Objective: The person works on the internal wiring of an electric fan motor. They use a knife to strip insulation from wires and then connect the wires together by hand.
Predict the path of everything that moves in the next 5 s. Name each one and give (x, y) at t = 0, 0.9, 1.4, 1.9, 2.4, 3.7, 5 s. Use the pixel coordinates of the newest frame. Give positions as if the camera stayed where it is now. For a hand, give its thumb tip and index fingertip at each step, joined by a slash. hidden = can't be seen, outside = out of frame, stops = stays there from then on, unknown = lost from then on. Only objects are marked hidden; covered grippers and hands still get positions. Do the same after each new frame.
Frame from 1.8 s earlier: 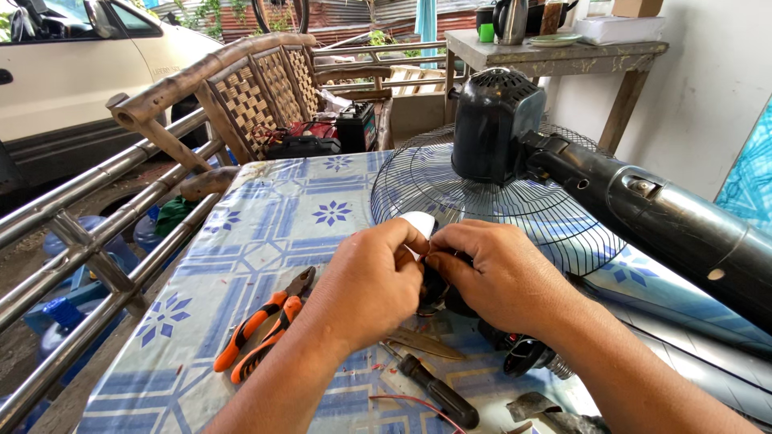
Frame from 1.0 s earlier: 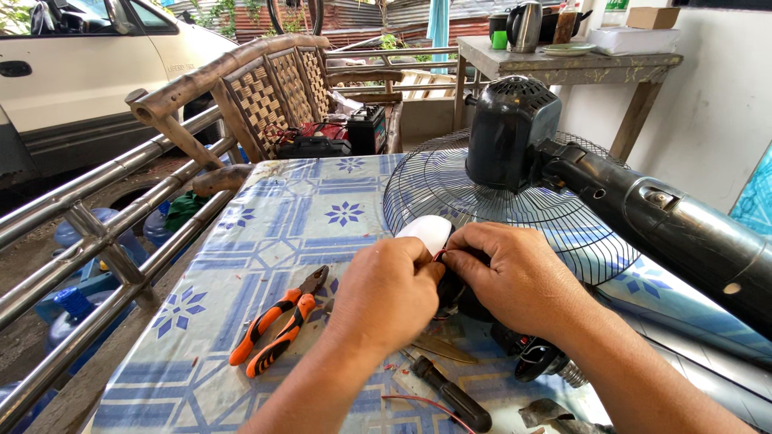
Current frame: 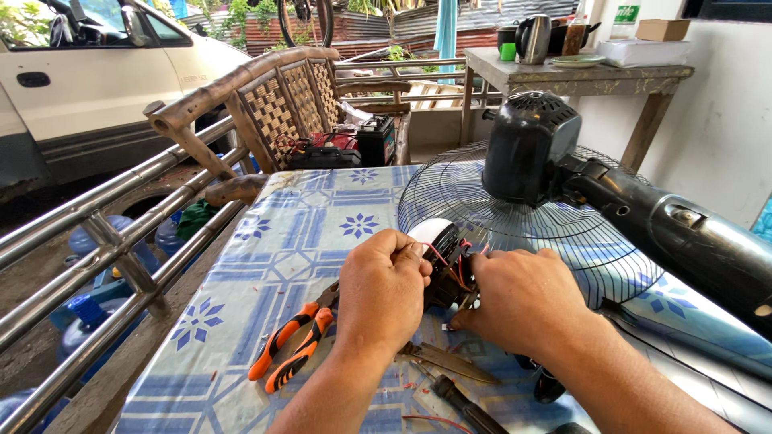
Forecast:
round black wired assembly with white dome: (443, 263) (437, 266) (440, 274) (443, 276) (443, 276) (459, 287) (452, 290)
left hand: (418, 242)/(425, 256) (414, 255)/(409, 252) (428, 257)/(418, 256) (442, 259)/(449, 257) (438, 248)/(446, 246) (453, 267)/(448, 255) (422, 264)/(417, 264)
right hand: (460, 330)/(493, 288) (458, 291)/(459, 284) (465, 262)/(470, 265) (470, 264)/(470, 260) (453, 288)/(457, 255) (475, 272)/(475, 267) (474, 333)/(470, 238)

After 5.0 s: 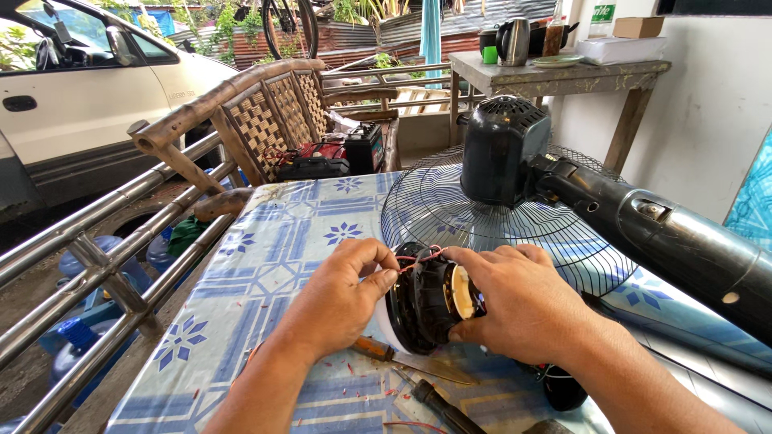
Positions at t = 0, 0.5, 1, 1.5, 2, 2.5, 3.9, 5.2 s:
left hand: (393, 273)/(390, 273) (371, 285)/(374, 282) (379, 293)/(382, 289) (386, 287)/(394, 291) (391, 286)/(395, 290) (399, 285)/(400, 273) (399, 290)/(396, 288) (389, 292)/(395, 291)
right hand: (448, 339)/(441, 244) (438, 345)/(426, 261) (440, 345)/(424, 257) (442, 344)/(427, 260) (444, 346)/(426, 260) (436, 347)/(424, 257) (436, 345)/(425, 257) (434, 343)/(431, 260)

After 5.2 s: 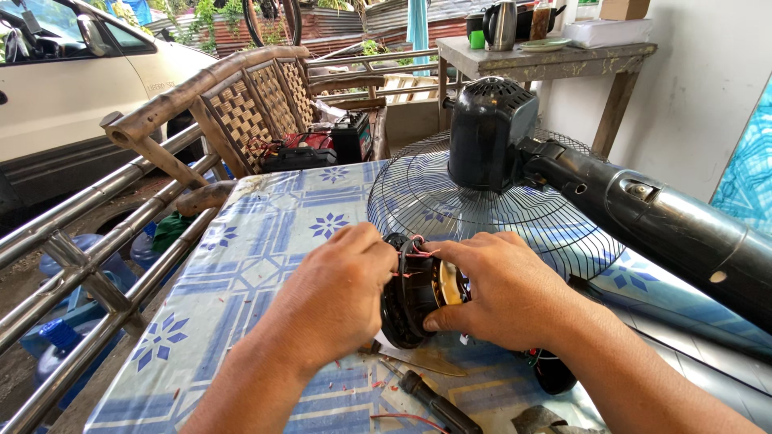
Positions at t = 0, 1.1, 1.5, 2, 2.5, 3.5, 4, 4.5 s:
round black wired assembly with white dome: (414, 292) (410, 291) (406, 295) (407, 276) (413, 271) (421, 273) (422, 262) (427, 266)
left hand: (379, 280)/(385, 278) (403, 262)/(411, 248) (407, 266)/(416, 244) (434, 313)/(403, 228) (442, 301)/(412, 237) (447, 312)/(433, 237) (444, 312)/(444, 245) (446, 316)/(448, 240)
right hand: (426, 331)/(422, 246) (437, 327)/(427, 247) (433, 277)/(429, 259) (432, 275)/(425, 262) (439, 287)/(440, 284) (443, 291)/(445, 289) (443, 286)/(449, 277) (448, 297)/(455, 296)

